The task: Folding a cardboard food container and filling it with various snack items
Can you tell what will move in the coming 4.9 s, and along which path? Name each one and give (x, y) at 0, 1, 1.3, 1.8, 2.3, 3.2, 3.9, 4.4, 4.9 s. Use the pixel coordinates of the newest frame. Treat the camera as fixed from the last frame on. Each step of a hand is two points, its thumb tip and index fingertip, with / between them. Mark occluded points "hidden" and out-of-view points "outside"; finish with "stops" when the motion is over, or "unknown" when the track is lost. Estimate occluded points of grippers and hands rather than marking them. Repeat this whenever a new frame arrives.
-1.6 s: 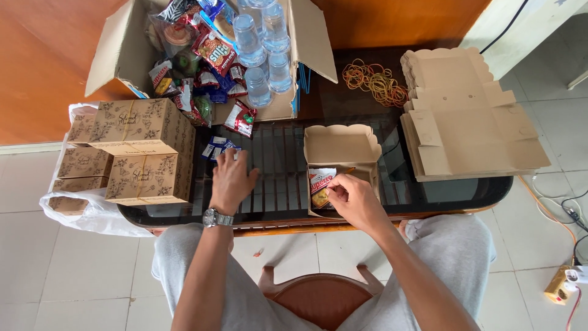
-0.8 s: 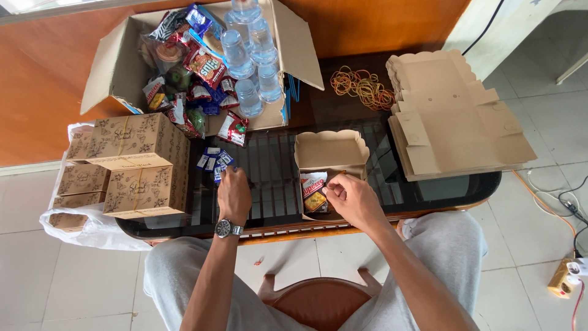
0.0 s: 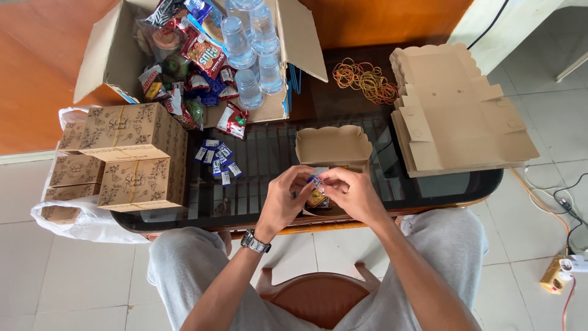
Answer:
small blue candy packet: (315, 181) (312, 187) (312, 187) (312, 187) (312, 187) (312, 187) (314, 187) (314, 189) (312, 194)
blue snack packet: (198, 8) (198, 8) (198, 8) outside outside (342, 189) (338, 190) stops
left hand: (311, 185)/(314, 171) (271, 141)/(268, 132) (232, 83)/(223, 67) (231, 38)/(207, 10) (277, 55)/(260, 9) (312, 193)/(302, 182) (313, 194)/(304, 177) (313, 198)/(305, 181) (313, 202)/(317, 186)
right hand: (325, 189)/(320, 177) (328, 182)/(329, 177) (326, 183)/(326, 180) (322, 185)/(323, 184) (343, 172)/(338, 170) (341, 194)/(350, 174) (336, 191)/(344, 179) (334, 187)/(346, 180) (333, 182)/(344, 176)

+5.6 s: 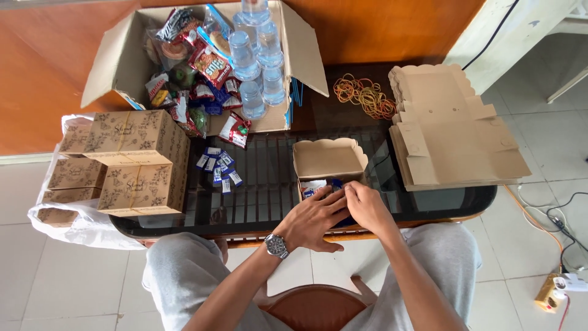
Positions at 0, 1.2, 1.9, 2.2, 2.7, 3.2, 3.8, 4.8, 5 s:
clear plastic water cup: (243, 56) (243, 56) (243, 56) (240, 77) (264, 127) (354, 176) (355, 194) (348, 196) (348, 196)
right hand: (346, 188)/(340, 190) (318, 160)/(323, 153) (245, 101)/(236, 84) (254, 111)/(249, 99) (269, 123)/(275, 109) (358, 189)/(359, 150) (347, 207)/(353, 170) (350, 210)/(351, 169) (350, 205)/(356, 173)

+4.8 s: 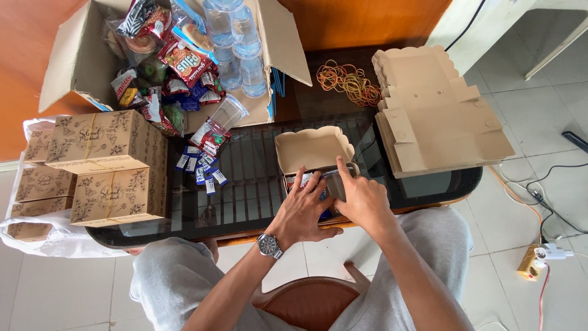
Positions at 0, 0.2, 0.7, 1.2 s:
left hand: (336, 233)/(329, 203) (337, 232)/(330, 201) (321, 213)/(323, 202) (314, 219)/(315, 210)
right hand: (340, 202)/(338, 160) (339, 198)/(343, 164) (337, 189)/(344, 179) (324, 204)/(325, 192)

